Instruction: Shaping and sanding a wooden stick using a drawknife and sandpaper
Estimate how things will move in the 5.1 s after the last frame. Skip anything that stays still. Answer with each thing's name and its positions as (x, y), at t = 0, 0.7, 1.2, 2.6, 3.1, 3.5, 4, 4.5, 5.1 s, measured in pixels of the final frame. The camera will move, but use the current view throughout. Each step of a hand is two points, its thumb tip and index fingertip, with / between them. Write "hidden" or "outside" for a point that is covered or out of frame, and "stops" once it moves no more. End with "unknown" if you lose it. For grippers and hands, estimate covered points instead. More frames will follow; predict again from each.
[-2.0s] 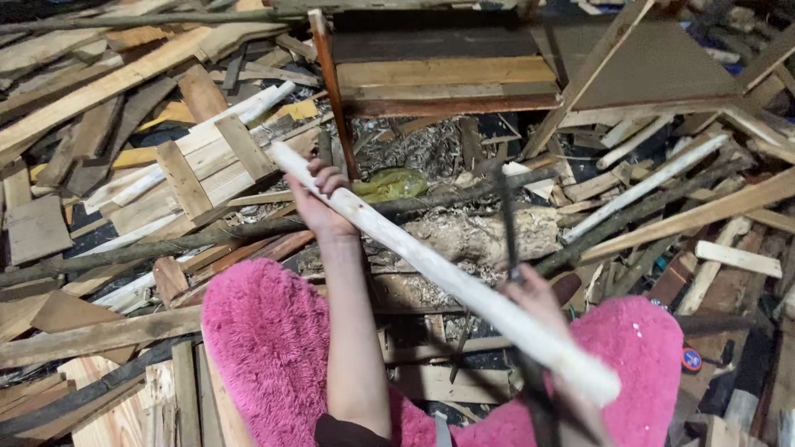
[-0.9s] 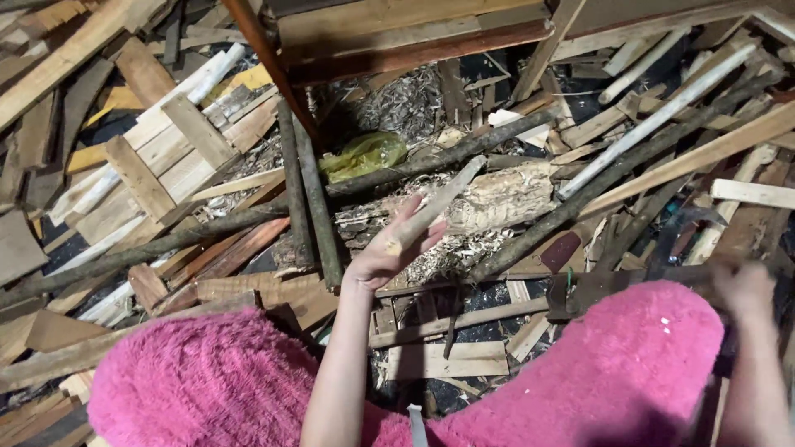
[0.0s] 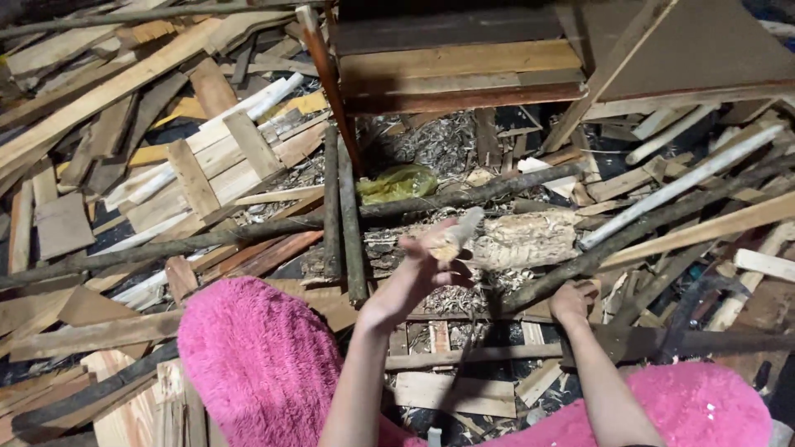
pale peeled wooden stick: (457, 236) (446, 237) (452, 252) (459, 255) (459, 253) (449, 252) stops
reddish-brown piece of sandpaper: (584, 291) (616, 257) (498, 273) (468, 249) (477, 246) (461, 244) (487, 252) (471, 244) (462, 232)
left hand: (410, 226)/(457, 216) (370, 204)/(406, 250) (385, 196)/(416, 204) (384, 214)/(404, 232) (397, 211)/(416, 225) (412, 200)/(405, 185) (373, 206)/(379, 197) (374, 213)/(392, 214) (373, 211)/(387, 207)
right hand: (557, 295)/(576, 284) (610, 256)/(625, 253) (471, 281)/(487, 254) (466, 250)/(468, 229) (471, 279)/(473, 243) (461, 272)/(465, 233) (496, 253)/(501, 245) (473, 278)/(481, 237) (467, 271)/(475, 235)

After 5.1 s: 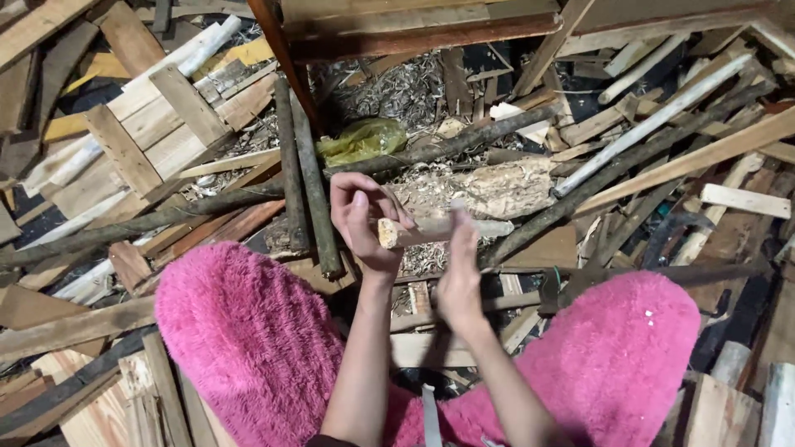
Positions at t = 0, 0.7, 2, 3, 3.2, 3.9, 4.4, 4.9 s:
pale peeled wooden stick: (441, 230) (444, 232) (447, 241) (440, 236) (441, 223) (429, 223) (444, 225) (459, 234)
reddish-brown piece of sandpaper: (458, 211) (436, 225) (486, 224) (450, 222) (469, 212) (450, 211) (424, 220) (472, 222)
left hand: (358, 194)/(372, 188) (356, 186)/(379, 187) (373, 194)/(376, 231) (333, 196)/(353, 191) (320, 191)/(342, 186) (330, 188)/(346, 184) (336, 184)/(353, 184) (372, 188)/(392, 212)
right hand: (457, 248)/(466, 211) (441, 274)/(436, 233) (480, 263)/(488, 223) (454, 267)/(453, 223) (454, 233)/(472, 199) (453, 257)/(442, 201) (425, 277)/(415, 214) (467, 275)/(477, 212)

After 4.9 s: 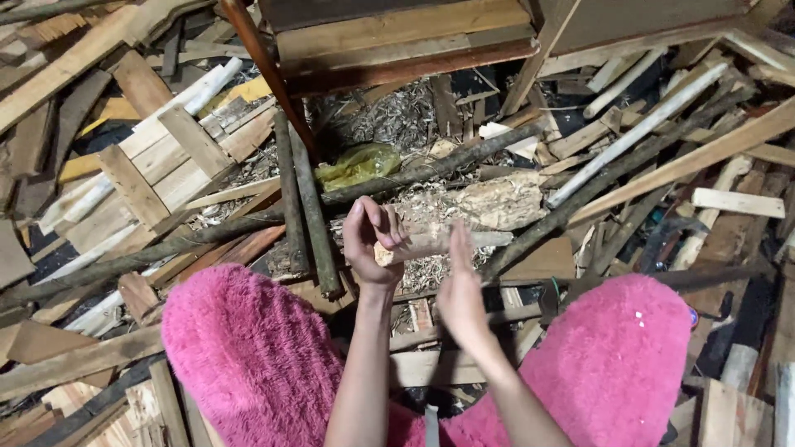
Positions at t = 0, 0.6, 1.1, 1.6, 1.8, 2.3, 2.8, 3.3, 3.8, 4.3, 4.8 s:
pale peeled wooden stick: (441, 243) (441, 250) (432, 248) (427, 254) (435, 265) (438, 245) (440, 245) (439, 246) (414, 248) (412, 245) (413, 252)
reddish-brown piece of sandpaper: (456, 232) (450, 245) (493, 248) (452, 234) (458, 235) (485, 248) (441, 233) (454, 239) (428, 243) (429, 248) (469, 247)
left hand: (356, 204)/(376, 226) (389, 212)/(398, 243) (368, 202)/(377, 233) (387, 208)/(400, 237) (405, 216)/(411, 248) (336, 210)/(356, 232) (363, 225)/(384, 249) (390, 205)/(398, 203) (357, 213)/(368, 210) (360, 206)/(370, 198) (380, 207)/(396, 202)
right hand: (455, 283)/(459, 222) (449, 295)/(444, 235) (483, 277)/(499, 244) (461, 270)/(439, 225) (471, 274)/(446, 217) (483, 280)/(476, 242) (448, 284)/(437, 229) (446, 281)/(450, 234) (430, 284)/(424, 239) (446, 290)/(428, 229) (463, 248)/(457, 236)

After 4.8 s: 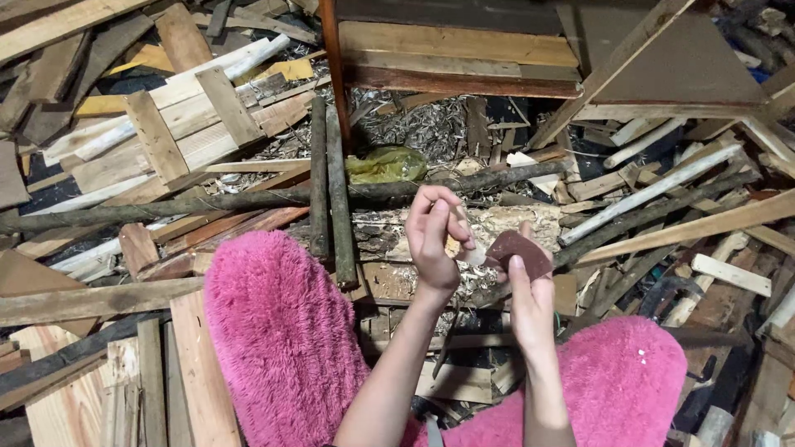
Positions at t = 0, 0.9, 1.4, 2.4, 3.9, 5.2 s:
pale peeled wooden stick: (467, 251) (463, 249) (466, 251) (483, 257) (475, 245) (472, 247)
reddish-brown piece of sandpaper: (518, 256) (482, 251) (490, 245) (504, 256) (484, 255) (528, 273)
left hand: (443, 202)/(458, 199) (431, 209)/(442, 207) (442, 211)/(452, 211) (469, 216)/(476, 225) (434, 206)/(446, 216) (438, 206)/(439, 215)
right hand: (514, 255)/(506, 243) (469, 299)/(481, 246) (486, 282)/(495, 234) (503, 277)/(515, 228) (479, 308)/(489, 252) (537, 282)/(534, 241)

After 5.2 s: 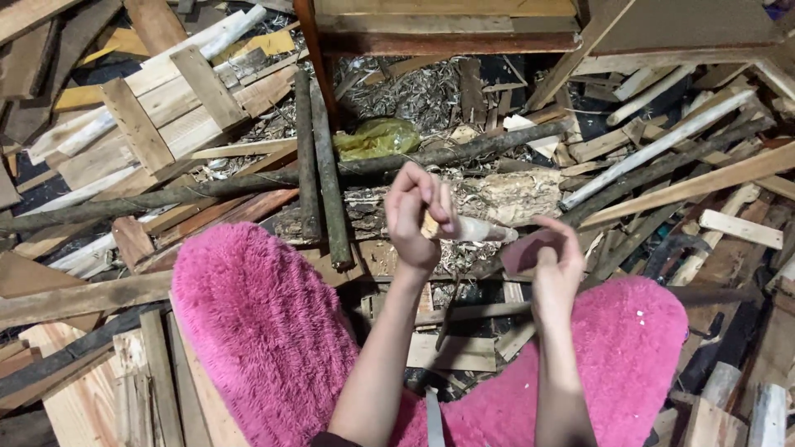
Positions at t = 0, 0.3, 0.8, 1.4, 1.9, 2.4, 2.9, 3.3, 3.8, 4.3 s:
pale peeled wooden stick: (465, 228) (472, 234) (479, 240) (483, 245) (444, 233) (450, 238) (459, 241) (432, 227) (440, 228) (436, 216)
reddish-brown piece of sandpaper: (527, 252) (509, 250) (507, 254) (522, 255) (538, 257) (472, 224) (474, 235) (479, 232) (475, 233) (466, 224)
left hand: (427, 187)/(429, 196) (453, 197)/(456, 211) (461, 204)/(468, 221) (466, 206)/(480, 227) (369, 190)/(372, 199) (406, 197)/(419, 198) (421, 197)/(436, 208) (371, 184)/(374, 187) (363, 181)/(375, 187) (425, 181)/(425, 205)
right hand: (537, 261)/(532, 218) (487, 243)/(497, 234) (490, 248)/(490, 248) (496, 240)/(498, 246) (579, 228)/(547, 224) (467, 289)/(470, 232) (480, 267)/(477, 214) (483, 255)/(476, 222) (472, 259)/(471, 219) (457, 263)/(460, 216)

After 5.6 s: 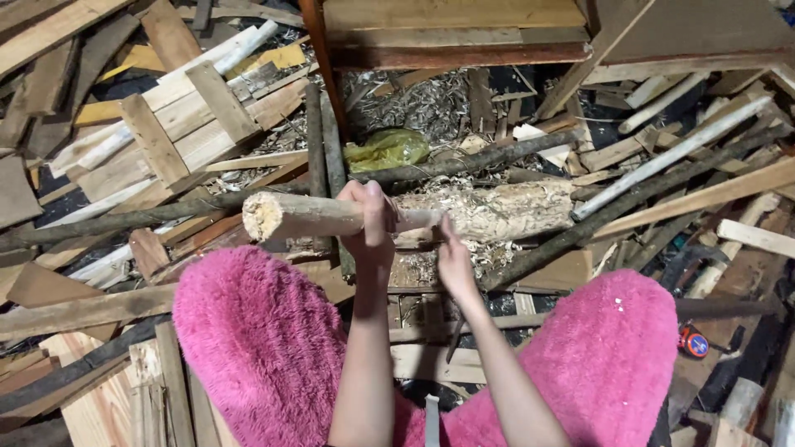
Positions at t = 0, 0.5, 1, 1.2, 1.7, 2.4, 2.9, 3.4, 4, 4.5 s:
pale peeled wooden stick: (366, 219) (347, 221) (350, 223) (340, 223) (347, 221) (339, 220) (328, 224) (335, 230) (353, 225) (419, 195)
reddish-brown piece of sandpaper: (442, 220) (446, 215) (448, 219) (408, 203) (446, 215) (414, 206) (431, 210) (450, 217) (442, 219) hidden
left hand: (368, 184)/(374, 215) (343, 198)/(341, 224) (343, 194)/(346, 220) (340, 200)/(339, 226) (345, 188)/(355, 214) (342, 198)/(338, 218) (332, 200)/(330, 220) (343, 205)/(337, 223) (368, 202)/(365, 221) (457, 165)/(407, 180)
right hand: (443, 249)/(444, 210) (448, 240)/(444, 205) (443, 239)/(444, 205) (411, 240)/(401, 206) (442, 246)/(441, 205) (422, 244)/(412, 201) (435, 252)/(424, 201) (447, 217)/(440, 199) (453, 242)/(431, 213) (459, 227)/(467, 219)

